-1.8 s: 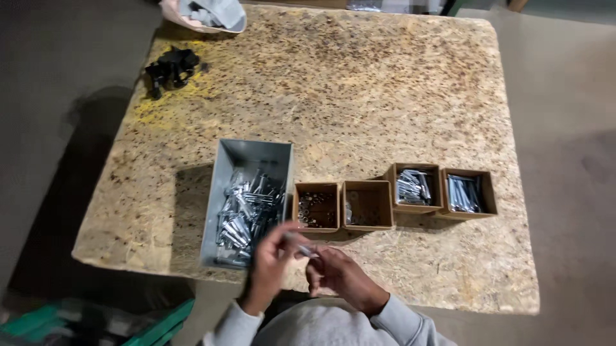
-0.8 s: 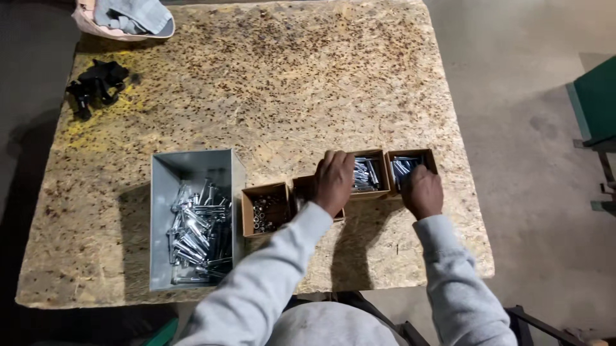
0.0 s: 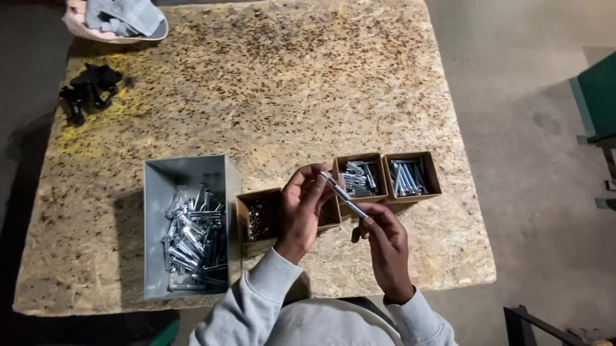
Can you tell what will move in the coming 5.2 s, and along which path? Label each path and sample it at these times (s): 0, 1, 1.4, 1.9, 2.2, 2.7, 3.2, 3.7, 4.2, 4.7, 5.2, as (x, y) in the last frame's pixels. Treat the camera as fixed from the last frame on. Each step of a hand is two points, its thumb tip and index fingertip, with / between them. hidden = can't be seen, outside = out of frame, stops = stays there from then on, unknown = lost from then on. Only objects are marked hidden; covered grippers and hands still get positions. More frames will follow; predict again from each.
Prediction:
silver bolt: (356, 210) (359, 212) (362, 220) (335, 226) (327, 233) (328, 239) (325, 243) (316, 239) (302, 242) (291, 244) (283, 242)
silver metal sleeve: (336, 187) (359, 212) (362, 220) (335, 226) (327, 233) hidden hidden hidden (302, 242) (291, 244) (283, 242)
small round washer: hidden hidden hidden (326, 221) (321, 231) (328, 239) (325, 243) (314, 237) hidden hidden hidden
small hex nut: hidden hidden hidden hidden hidden hidden hidden hidden (287, 242) (276, 244) (268, 243)
left hand: (323, 179)/(325, 170) (318, 191)/(325, 193) (318, 202)/(322, 205) (325, 223)/(332, 213) (316, 229)/(328, 219) (274, 217)/(274, 203) (281, 213)/(286, 214) (293, 219)/(292, 218) (283, 245)/(284, 241) (275, 241)/(272, 242) (269, 240)/(266, 241)
right hand: (366, 217)/(358, 206) (368, 211)/(357, 212) (369, 221)/(365, 224) (343, 225)/(338, 227) (333, 230)/(329, 232) (332, 240)/(331, 239) (330, 241)/(328, 244) (320, 234)/(318, 236) (310, 239)/(304, 243) (296, 240)/(292, 243) (292, 239)/(286, 242)

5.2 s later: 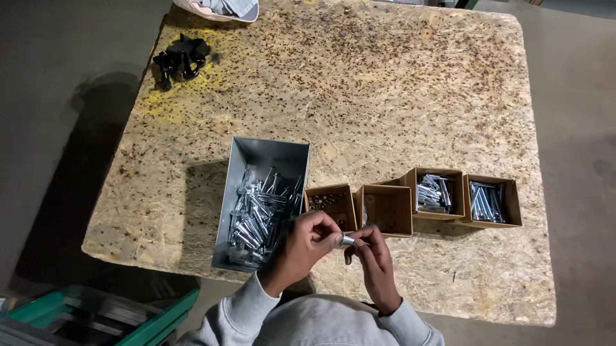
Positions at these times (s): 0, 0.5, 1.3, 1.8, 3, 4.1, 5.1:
silver bolt: (349, 240) (345, 238) (341, 244) (331, 252) (321, 260) (315, 249) (300, 254)
silver metal sleeve: (349, 240) (345, 238) (341, 244) (331, 252) (321, 260) (315, 249) (300, 254)
small hex nut: (342, 238) (335, 234) (330, 240) (317, 249) (303, 262) (300, 248) (291, 254)
left hand: (342, 236)/(340, 236) (332, 229)/(331, 230) (331, 244)/(328, 239) (319, 251)/(314, 248) (306, 277)/(318, 262) (302, 253)/(301, 237) (290, 251)/(288, 243)
right hand: (359, 239)/(352, 241) (355, 239)/(347, 238) (351, 244)/(343, 247) (341, 251)/(335, 255) (328, 257)/(322, 252) (323, 248)/(319, 254) (307, 251)/(303, 253)

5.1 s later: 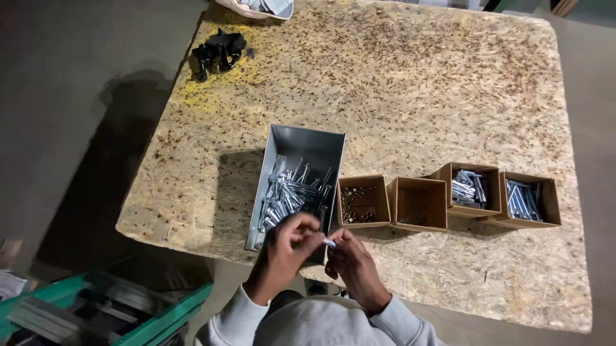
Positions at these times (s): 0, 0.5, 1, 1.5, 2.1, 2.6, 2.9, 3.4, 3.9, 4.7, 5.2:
silver bolt: (330, 242) (316, 231) hidden hidden hidden hidden hidden hidden hidden hidden hidden
silver metal sleeve: (330, 242) (316, 231) hidden hidden hidden hidden hidden hidden hidden hidden hidden
silver bolt: hidden hidden hidden hidden (524, 209) (472, 249) (479, 248) (468, 243) (451, 232) (427, 228) (443, 233)
silver metal sleeve: hidden hidden hidden hidden (510, 206) (474, 251) (480, 251) (469, 245) (452, 234) (427, 228) hidden
small round washer: hidden hidden hidden hidden hidden hidden hidden hidden (446, 218) (434, 216) (443, 233)
left hand: (324, 235)/(320, 229) (305, 216)/(308, 212) (385, 203)/(395, 200) (481, 181)/(474, 187) (503, 209)/(509, 206) (418, 191)/(420, 194) (387, 201)/(388, 202) (386, 208)/(393, 210) (447, 217)/(442, 216) (429, 219)/(427, 221) (357, 206)/(356, 210)
right hand: (336, 241)/(331, 243) (340, 242)/(317, 229) (510, 202)/(520, 191) (503, 194)/(505, 191) (530, 218)/(528, 209) (479, 247)/(471, 247) (483, 247)/(479, 251) (473, 242)/(469, 244) (455, 228)/(448, 229) (435, 228)/(429, 228) (446, 236)/(447, 238)

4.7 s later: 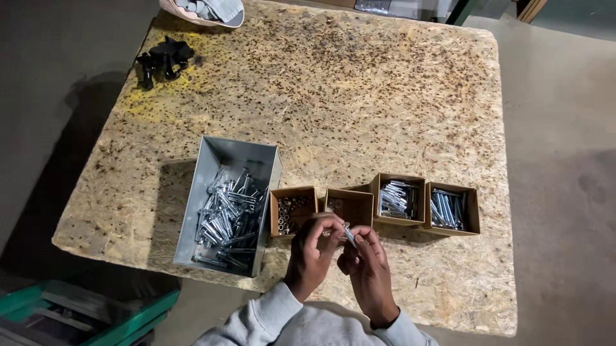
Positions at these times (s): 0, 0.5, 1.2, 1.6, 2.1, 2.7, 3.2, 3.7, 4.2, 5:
silver bolt: (350, 236) (363, 241) (359, 243) (342, 246) (334, 241) (337, 245) (331, 251) (328, 255) (321, 253) (302, 255)
silver metal sleeve: (350, 236) hidden hidden (342, 246) (334, 241) (337, 245) (331, 251) (328, 255) (321, 253) (302, 255)
small round washer: (346, 226) (363, 241) (359, 243) (340, 244) hidden hidden hidden hidden hidden hidden
small hex nut: hidden hidden (326, 226) (334, 241) (327, 236) (326, 237) (320, 247) (319, 254) (308, 251) (285, 257)
left hand: (339, 229)/(340, 231) (300, 213)/(297, 218) (330, 225)/(318, 223) (339, 247)/(335, 238) (330, 242)/(321, 241) (330, 237)/(321, 241) (324, 243)/(311, 246) (321, 253)/(311, 246) (305, 265)/(314, 242) (289, 260)/(285, 224)
right hand: (357, 236)/(352, 237) (365, 244)/(366, 247) (365, 245)/(363, 243) (345, 244)/(343, 245) (340, 243)/(336, 245) (347, 246)/(345, 247) (342, 250)/(339, 253) (334, 252)/(331, 254) (326, 255)/(326, 254) (309, 253)/(305, 255)

